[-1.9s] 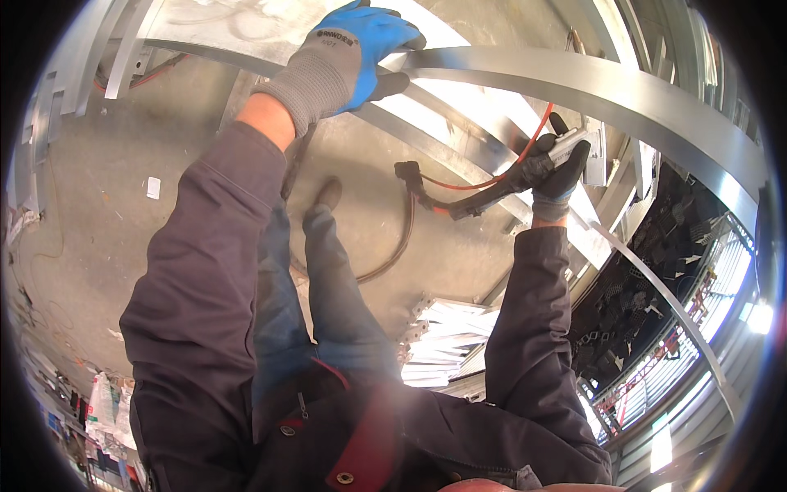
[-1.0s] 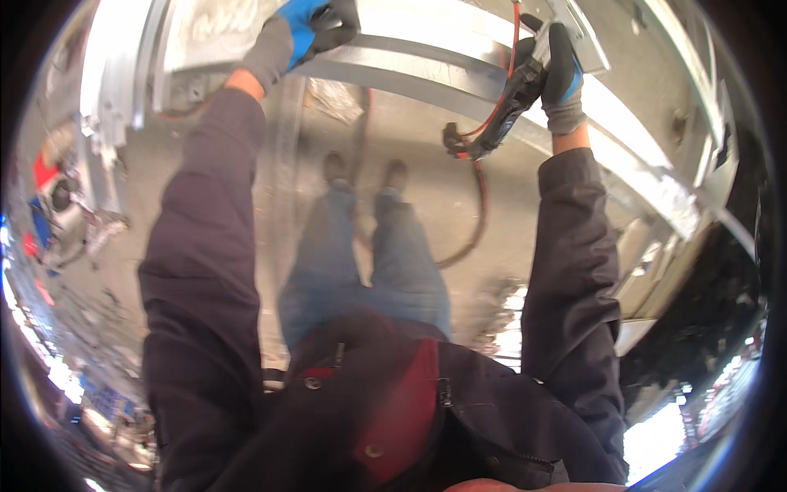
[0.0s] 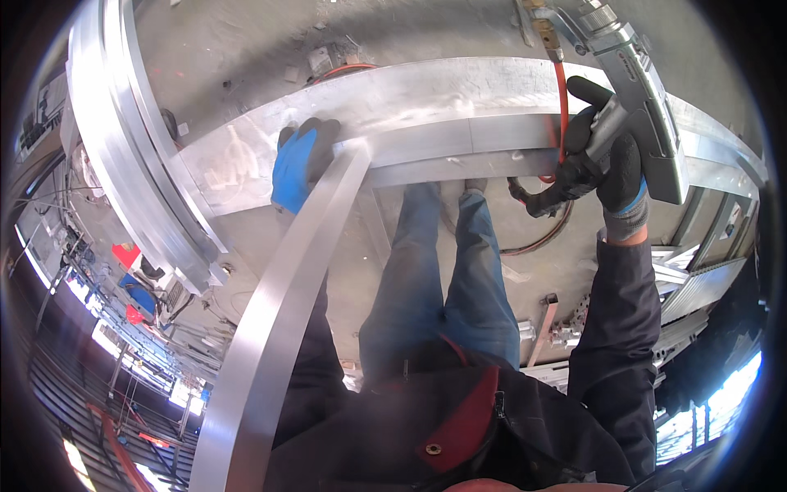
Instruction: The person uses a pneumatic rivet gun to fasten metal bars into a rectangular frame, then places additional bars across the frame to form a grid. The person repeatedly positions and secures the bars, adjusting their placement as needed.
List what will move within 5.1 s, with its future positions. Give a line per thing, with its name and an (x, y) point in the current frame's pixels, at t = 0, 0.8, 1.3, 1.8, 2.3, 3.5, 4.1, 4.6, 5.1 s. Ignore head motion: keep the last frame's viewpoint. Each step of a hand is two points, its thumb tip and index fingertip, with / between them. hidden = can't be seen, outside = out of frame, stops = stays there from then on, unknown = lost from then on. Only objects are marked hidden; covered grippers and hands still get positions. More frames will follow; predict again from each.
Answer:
silver gun-shaped tool with red hose: (625, 105) (607, 152) (620, 105) (623, 103) (624, 102) (621, 94) (590, 141) (639, 81) (644, 83)
long square aluminium bar: (273, 326) (196, 255) (214, 308) (227, 311) (233, 312) (202, 296) (346, 139) (391, 59) (414, 90)
left hand: (358, 163)/(337, 132) (354, 171)/(350, 129) (349, 160)/(343, 140) (350, 161)/(339, 136) (352, 163)/(341, 136) (347, 162)/(330, 125) (338, 153)/(333, 123) (349, 166)/(348, 135) (353, 160)/(338, 127)
right hand: (616, 130)/(578, 92) (628, 108)/(582, 76) (604, 118)/(581, 117) (611, 114)/(578, 122) (613, 112)/(580, 113) (609, 112)/(576, 109) (628, 104)/(581, 69) (652, 87)/(598, 43) (661, 95)/(602, 51)

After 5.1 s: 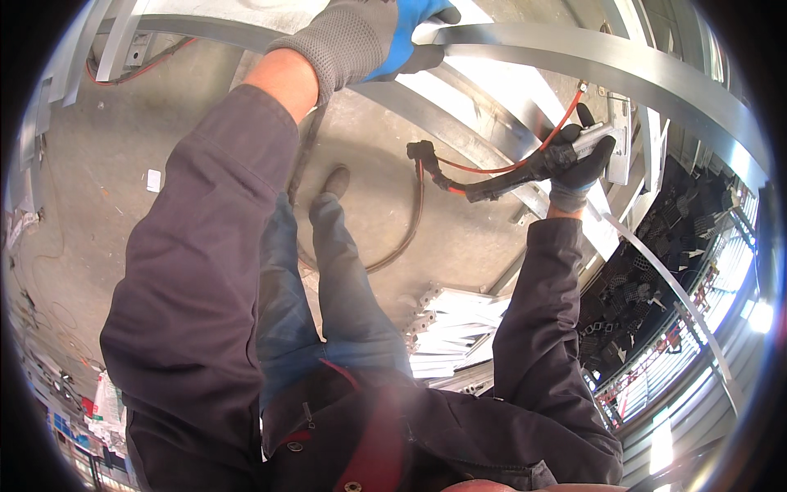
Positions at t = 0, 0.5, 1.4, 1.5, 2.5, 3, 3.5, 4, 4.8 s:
left hand: (440, 46)/(451, 17) (437, 47)/(448, 36) (439, 47)/(448, 38) (441, 49)/(450, 37) (439, 45)/(457, 38) (440, 46)/(458, 39) (436, 45)/(458, 38) (433, 48)/(453, 41) (434, 23)/outside

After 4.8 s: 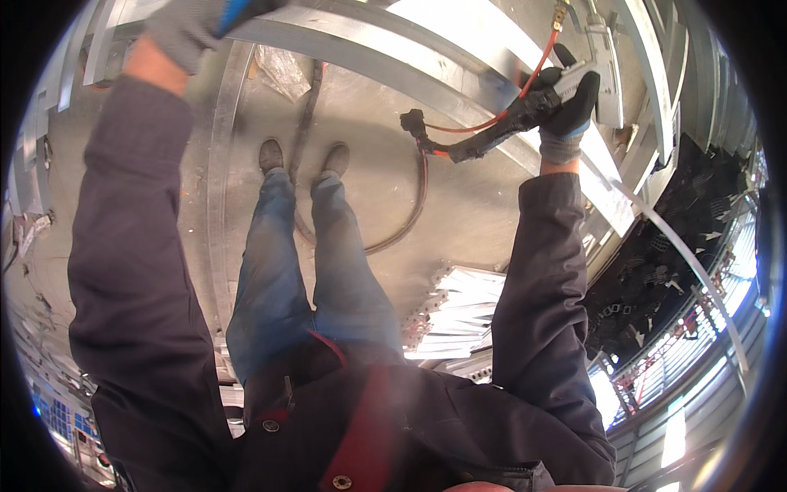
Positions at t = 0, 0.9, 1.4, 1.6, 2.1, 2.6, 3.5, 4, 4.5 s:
silver gun-shaped tool with red hose: (587, 74) (569, 78) (565, 73) (560, 73) (552, 137) (505, 134) (572, 55) (565, 70) (538, 96)
right hand: (592, 79)/(556, 55) (562, 62)/(537, 55) (536, 77)/(541, 59) (528, 82)/(534, 63) (558, 164)/(512, 151) (478, 193)/(482, 152) (561, 57)/(529, 57) (562, 61)/(541, 46) (582, 51)/(546, 36)

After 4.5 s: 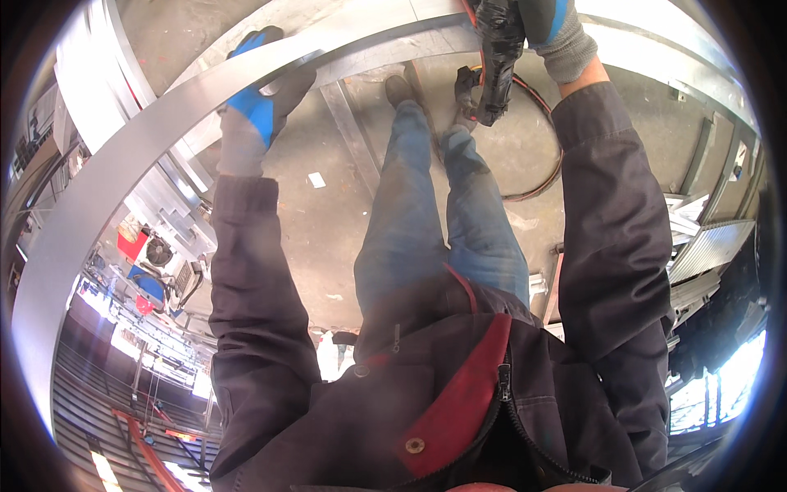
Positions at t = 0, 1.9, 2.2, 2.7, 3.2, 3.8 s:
silver gun-shaped tool with red hose: (504, 15) outside outside outside outside outside
long square aluminium bar: (111, 175) (150, 222) (152, 223) (152, 223) (185, 243) (139, 199)
left hand: (310, 72)/(292, 49) (311, 66)/(302, 45) (309, 68)/(300, 40) (318, 62)/(307, 42) (311, 67)/(293, 32) (102, 228)/(71, 192)

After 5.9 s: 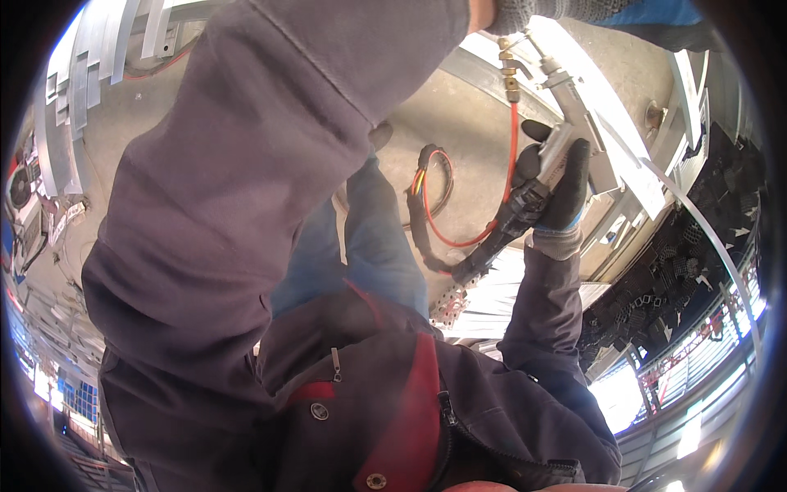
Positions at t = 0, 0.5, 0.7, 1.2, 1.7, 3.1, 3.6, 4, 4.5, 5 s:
silver gun-shaped tool with red hose: (574, 123) (544, 97) (541, 91) (537, 83) (544, 82) (528, 92) (523, 173) (555, 226) (599, 250) (639, 268)
right hand: (583, 140)/(527, 128) (549, 111)/(499, 109) (513, 125)/(509, 95) (500, 121)/(515, 82) (506, 121)/(525, 85) (487, 142)/(503, 98) (505, 226)/(494, 187) (543, 269)/(537, 232) (578, 265)/(580, 250) (630, 271)/(626, 266)

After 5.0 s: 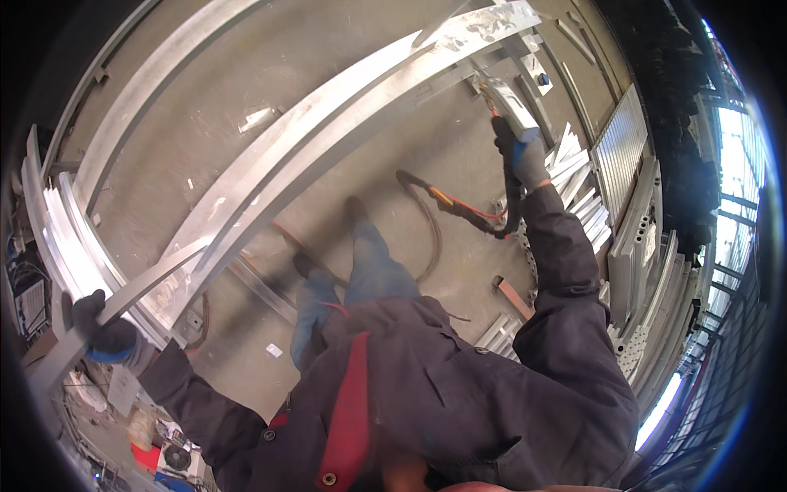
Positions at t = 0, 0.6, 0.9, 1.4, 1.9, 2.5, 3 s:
silver gun-shaped tool with red hose: (510, 108) (451, 89) (445, 81) (439, 72) (435, 72) (436, 72) (443, 78)
long square aluminium bar: (92, 326) (133, 324) (140, 317) (149, 309) stops
left hand: (100, 310)/(89, 301) (98, 340)/(75, 350) (92, 339)/(73, 350) (93, 336)/(75, 347) (90, 337)/(75, 346) stops
right hand: (503, 125)/(503, 124) (459, 119)/(474, 106) (462, 100)/(463, 92) (443, 95)/(453, 85) (440, 89)/(449, 85) (442, 86)/(448, 84) (454, 97)/(462, 90)

